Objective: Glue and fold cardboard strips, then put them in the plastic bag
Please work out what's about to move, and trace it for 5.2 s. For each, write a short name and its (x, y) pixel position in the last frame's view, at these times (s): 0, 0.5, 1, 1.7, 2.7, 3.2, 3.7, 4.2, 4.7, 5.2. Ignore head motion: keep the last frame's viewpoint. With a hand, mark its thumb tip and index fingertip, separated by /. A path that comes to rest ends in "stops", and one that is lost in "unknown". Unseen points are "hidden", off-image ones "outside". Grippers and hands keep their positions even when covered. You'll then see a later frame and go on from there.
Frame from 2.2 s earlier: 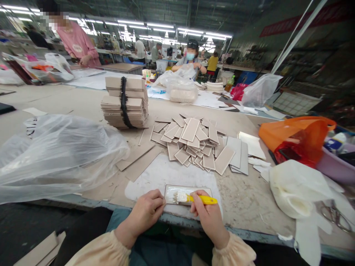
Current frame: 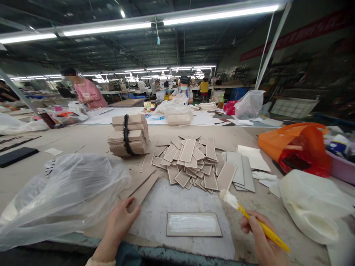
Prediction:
yellow-handled glue brush: (252, 220) (236, 216) (243, 215) (226, 215) (224, 214) (223, 214) (223, 214) (223, 216) (223, 216) (222, 218)
beige cardboard strip: (142, 192) (201, 229) (207, 219) (193, 222) stops
left hand: (138, 205)/(135, 199) (173, 243)/(180, 234) (159, 224)/(163, 223) (164, 231)/(170, 234) (164, 231)/(168, 236) (165, 231)/(168, 237) (166, 232)/(167, 239) (167, 233)/(168, 238) stops
right hand: (251, 219)/(247, 214) (228, 226)/(233, 225) (233, 219)/(243, 221) (217, 221)/(225, 222) (216, 219)/(222, 223) (216, 219)/(221, 222) (216, 219)/(221, 221) (216, 219)/(219, 223) (217, 221)/(219, 224) (216, 223)/(215, 228)

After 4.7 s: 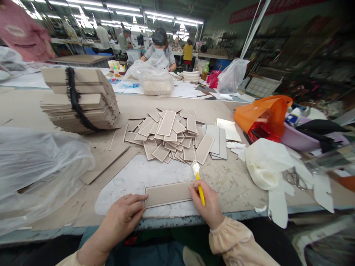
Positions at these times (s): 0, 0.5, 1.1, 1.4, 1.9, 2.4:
yellow-handled glue brush: (199, 183) (198, 186) (186, 193) (191, 191) (181, 194) (188, 193)
left hand: (144, 206)/(145, 211) (145, 208)/(145, 211) (145, 208)/(147, 209) (143, 207)/(145, 208) (155, 209)/(160, 190) (156, 205)/(160, 187)
right hand: (193, 188)/(195, 190) (192, 190)/(191, 194) (179, 210)/(181, 200) (183, 205)/(185, 198) (174, 213)/(176, 203) (182, 209)/(183, 200)

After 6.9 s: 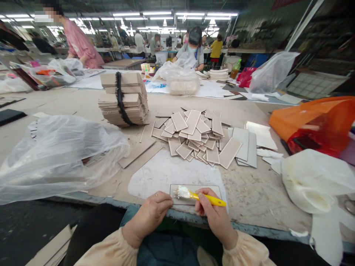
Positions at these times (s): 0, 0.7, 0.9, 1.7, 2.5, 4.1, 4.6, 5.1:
yellow-handled glue brush: (200, 197) (206, 197) (219, 197) (200, 200) (235, 198) hidden hidden hidden
beige cardboard strip: (138, 153) (138, 153) (138, 153) (138, 153) (138, 153) (137, 152) (137, 152) (147, 150)
left hand: (170, 205)/(176, 205) (171, 203)/(176, 206) (170, 203)/(175, 205) (170, 203)/(174, 206) (170, 203)/(175, 204) (141, 158)/(141, 154) (138, 157)/(137, 152) (142, 159)/(142, 151)
right hand: (200, 193)/(197, 197) (205, 193)/(203, 197) (217, 192)/(216, 197) (200, 195)/(197, 201) (233, 192)/(234, 202) unknown

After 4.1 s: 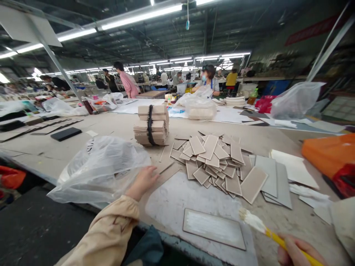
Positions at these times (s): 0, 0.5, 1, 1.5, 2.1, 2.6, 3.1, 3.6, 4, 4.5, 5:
yellow-handled glue brush: hidden hidden hidden (259, 236) (276, 238) (257, 230) (253, 227) stops
beige cardboard strip: (158, 171) (157, 171) (168, 170) (217, 225) (225, 225) (216, 224) stops
left hand: (161, 177)/(161, 173) (157, 175)/(156, 170) (163, 178)/(163, 171) (196, 227)/(207, 224) (180, 220)/(185, 219) (182, 224)/(188, 226) (182, 225)/(188, 227) stops

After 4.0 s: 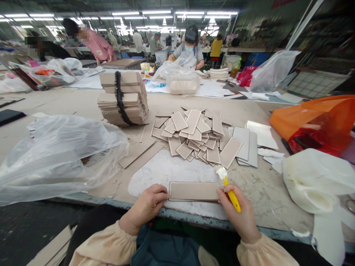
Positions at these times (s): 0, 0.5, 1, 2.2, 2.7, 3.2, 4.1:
yellow-handled glue brush: (228, 188) (227, 187) (227, 186) (225, 186) (223, 186) (229, 187) (211, 188)
right hand: (219, 192)/(223, 193) (219, 191)/(223, 192) (219, 191)/(222, 192) (220, 190)/(219, 194) (218, 190)/(217, 192) (223, 192)/(221, 194) (204, 203)/(205, 196)

